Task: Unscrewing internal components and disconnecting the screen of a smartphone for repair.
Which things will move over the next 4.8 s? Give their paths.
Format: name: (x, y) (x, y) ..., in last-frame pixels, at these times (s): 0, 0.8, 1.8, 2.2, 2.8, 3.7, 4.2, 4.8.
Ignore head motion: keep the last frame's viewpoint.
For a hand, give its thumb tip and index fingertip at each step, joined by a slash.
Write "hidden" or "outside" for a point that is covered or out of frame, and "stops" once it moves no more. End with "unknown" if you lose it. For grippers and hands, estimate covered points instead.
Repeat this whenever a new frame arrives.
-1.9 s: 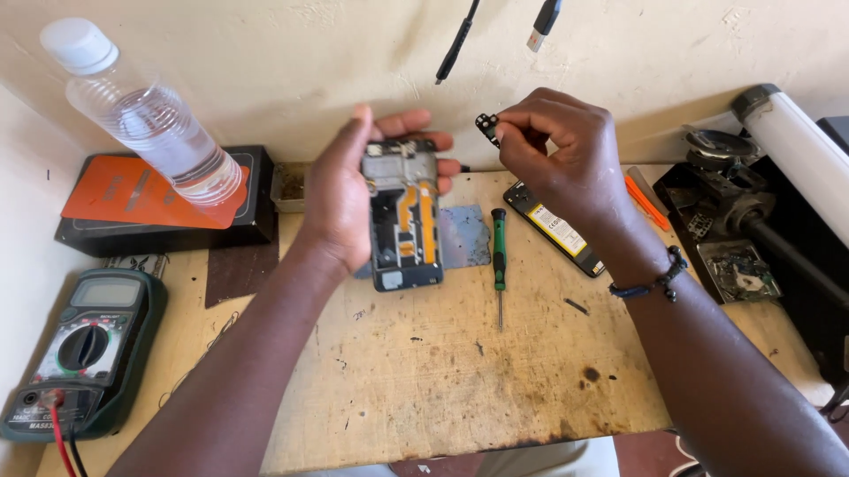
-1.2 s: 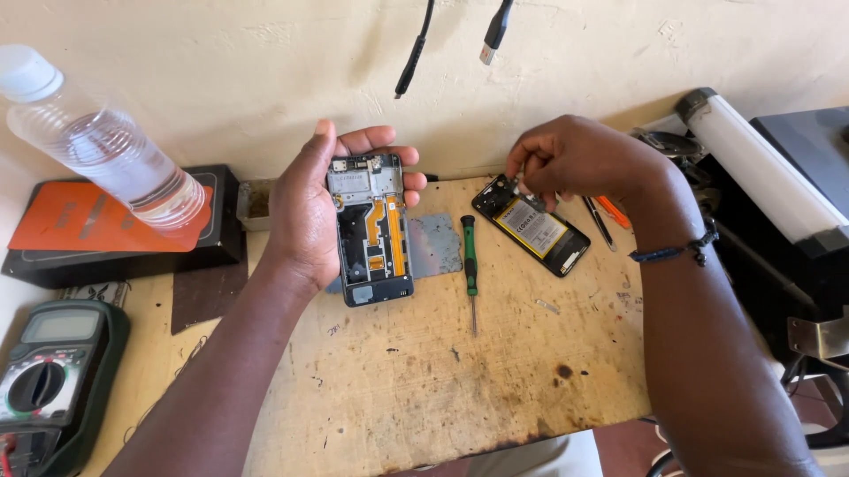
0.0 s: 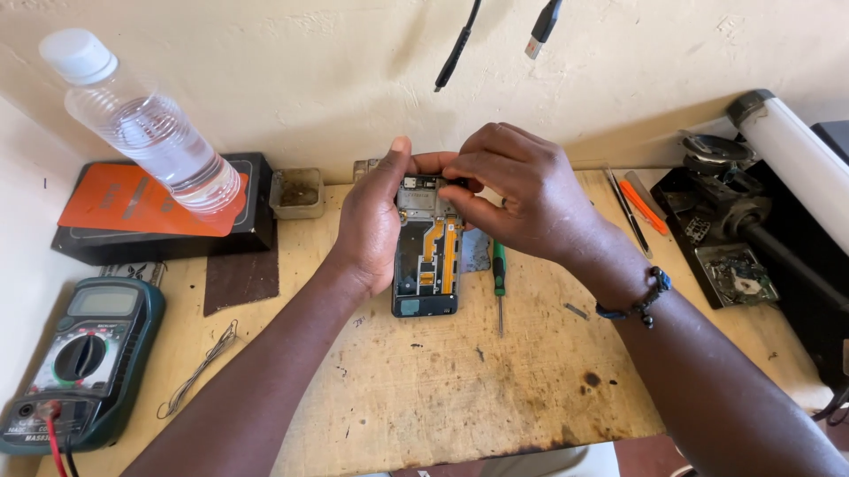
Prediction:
opened black smartphone with cracked screen: (427, 246) (426, 246) (426, 243) (426, 244) (420, 236) (437, 234) (440, 210) (441, 211)
left hand: (401, 140)/(458, 162) (408, 141)/(468, 167) (408, 140)/(471, 163) (410, 141)/(470, 162) (388, 129)/(445, 141) (392, 133)/(448, 159) (489, 201)/(471, 165) (465, 196)/(471, 156)
right hand: (437, 186)/(445, 172) (460, 160)/(453, 173) (457, 169)/(445, 174) (459, 169)/(448, 174) (454, 180)/(459, 168) (462, 171)/(456, 158) (470, 156)/(465, 138) (465, 166)/(466, 158)

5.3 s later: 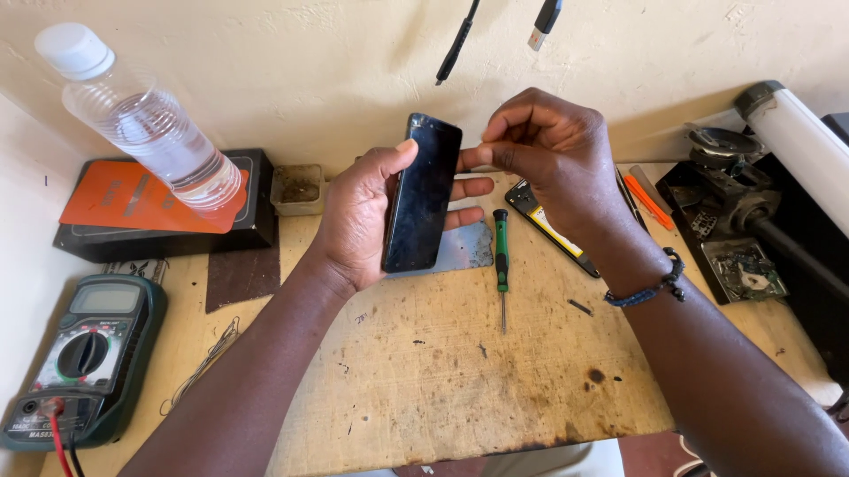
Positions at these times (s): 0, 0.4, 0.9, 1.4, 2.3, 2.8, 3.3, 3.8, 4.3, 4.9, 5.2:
opened black smartphone with cracked screen: (422, 193) (430, 209) (428, 213) (373, 158) (362, 158) (423, 222) (431, 231) (420, 249) (432, 233) stops
blue HD+ plastic card: (458, 246) (458, 246) (458, 246) (418, 245) (507, 104) (545, 71) (535, 89) (490, 190) (537, 107) (525, 73) (525, 74)
left hand: (412, 147)/(464, 144) (435, 164)/(478, 160) (439, 168)/(479, 173) (345, 113)/(408, 100) (314, 109)/(393, 86) (407, 135)/(480, 184) (422, 146)/(492, 195) (415, 143)/(484, 193) (422, 149)/(493, 201) (427, 150)/(495, 208) (428, 154)/(497, 206)
right hand: (480, 148)/(490, 143) (461, 158)/(469, 138) (460, 165)/(477, 150) (440, 253)/(437, 210) (481, 167)/(459, 131) (486, 150)/(495, 150) (478, 153)/(485, 154) (455, 216)/(458, 155) (465, 148)/(475, 167) (461, 156)/(481, 175) (461, 156)/(485, 170)

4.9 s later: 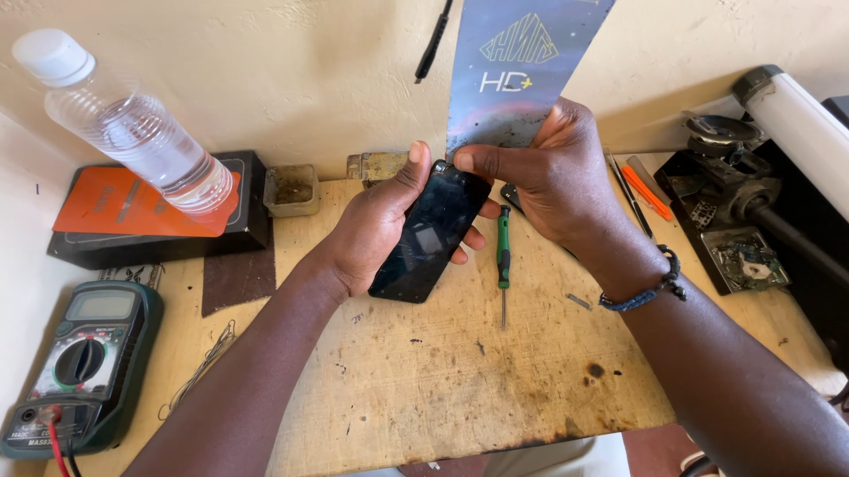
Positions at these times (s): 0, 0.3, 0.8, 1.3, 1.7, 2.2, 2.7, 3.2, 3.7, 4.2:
blue HD+ plastic card: (515, 64) (515, 64) (515, 66) (518, 100) (516, 143) (519, 99) (528, 98) (548, 106) (539, 128) (549, 95)
left hand: (418, 146)/(491, 203) (420, 149)/(493, 200) (422, 150)/(497, 210) (420, 155)/(501, 183) (426, 158)/(505, 187) (432, 160)/(504, 193) (458, 195)/(501, 207) (443, 205)/(494, 207) (439, 202)/(492, 199) (434, 198)/(486, 188)
right hand: (452, 151)/(473, 169) (453, 150)/(477, 164) (453, 149)/(482, 173) (458, 164)/(467, 154) (454, 169)/(461, 155) (462, 160)/(473, 165) (472, 166)/(483, 163) (481, 167)/(495, 158) (481, 175)/(486, 164) (479, 160)/(489, 148)

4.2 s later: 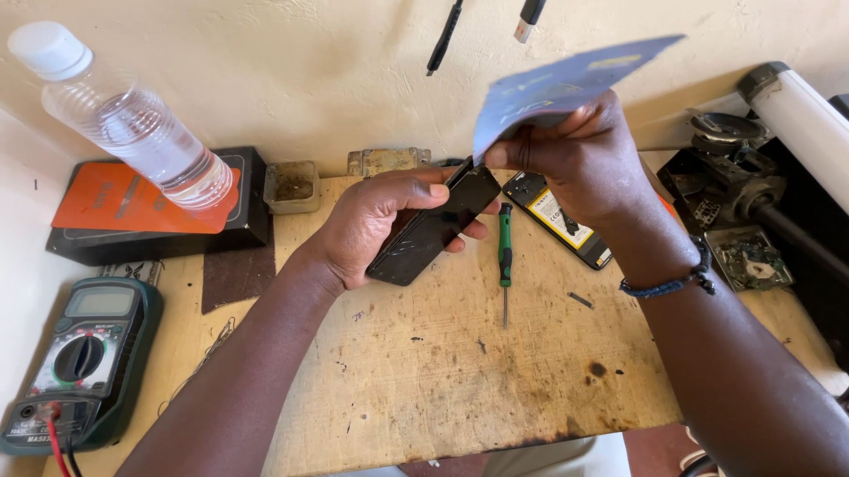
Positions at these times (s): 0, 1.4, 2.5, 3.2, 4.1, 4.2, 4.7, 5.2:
opened black smartphone with cracked screen: (435, 225) (426, 232) (398, 254) (388, 254) (384, 265) (384, 266) (376, 275) hidden
blue HD+ plastic card: (554, 90) (491, 146) (437, 270) (414, 276) (396, 319) (406, 325) (388, 335) (383, 352)
left hand: (437, 195)/(489, 185) (445, 191)/(475, 185) (449, 165)/(465, 184) (446, 187)/(451, 209) (452, 169)/(450, 198) (451, 182)/(447, 202) (445, 204)/(446, 218) (425, 198)/(452, 208)
right hand: (482, 157)/(493, 145) (465, 175)/(463, 170) (408, 229)/(416, 215) (413, 200)/(412, 226) (400, 209)/(390, 234) (408, 203)/(395, 235) (389, 239)/(372, 258) (398, 240)/(380, 253)

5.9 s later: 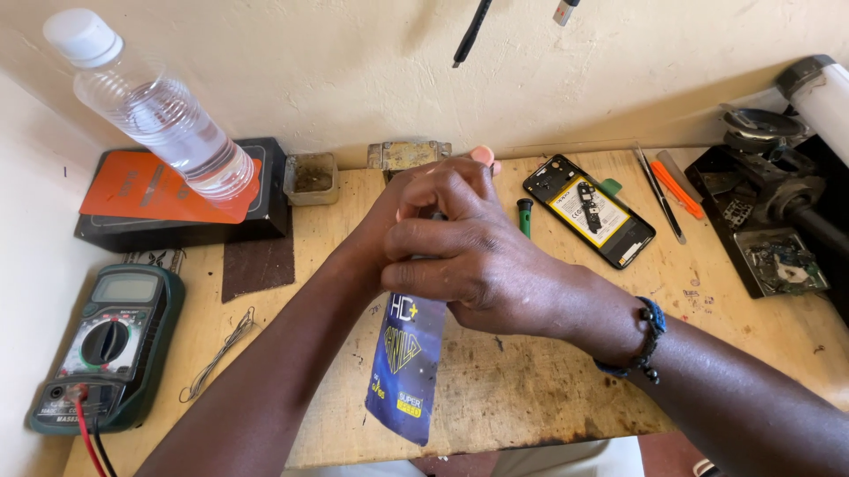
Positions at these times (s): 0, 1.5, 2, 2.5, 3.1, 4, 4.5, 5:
opened black smartphone with cracked screen: hidden hidden (492, 163) (442, 175) (429, 166) (386, 148) (372, 148) (376, 147)
blue HD+ plastic card: (405, 358) (417, 298) (524, 81) (543, 64) (535, 77) (484, 104) (469, 149) (481, 225)
left hand: (471, 186)/(472, 205) (464, 151)/(482, 198) (447, 130)/(492, 169) (427, 115)/(433, 158) (372, 91)/(436, 112) (297, 68)/(405, 76) (279, 53)/(399, 60) (283, 76)/(394, 61)
right hand: (412, 251)/(406, 215) (418, 229)/(418, 232) (504, 107)/(511, 95) (487, 111)/(493, 124) (471, 137)/(476, 119) (448, 174)/(424, 118) (471, 198)/(487, 189) (414, 260)/(425, 161)

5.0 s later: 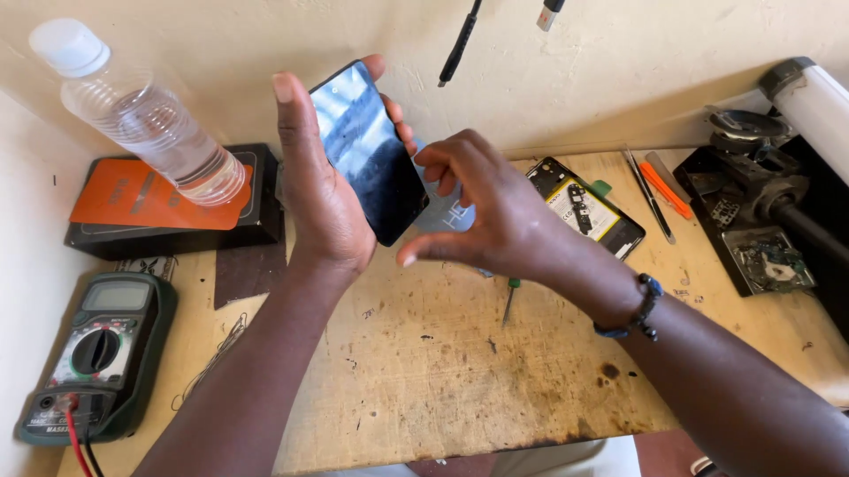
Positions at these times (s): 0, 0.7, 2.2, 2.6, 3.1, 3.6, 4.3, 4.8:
opened black smartphone with cracked screen: (369, 152) (408, 167) (443, 177) (448, 180) stops
left hand: (275, 84)/(385, 68) (300, 69)/(428, 67) (449, 197)/(451, 96) (445, 211)/(457, 106) (462, 208)/(441, 138) (461, 209)/(445, 147) (463, 203)/(437, 146) (461, 205)/(431, 144)
right hand: (408, 264)/(418, 165) (457, 164)/(464, 103) (445, 188)/(452, 113) (452, 196)/(463, 120) (465, 199)/(472, 116) (472, 198)/(476, 114) (466, 191)/(471, 113) (461, 191)/(467, 114)

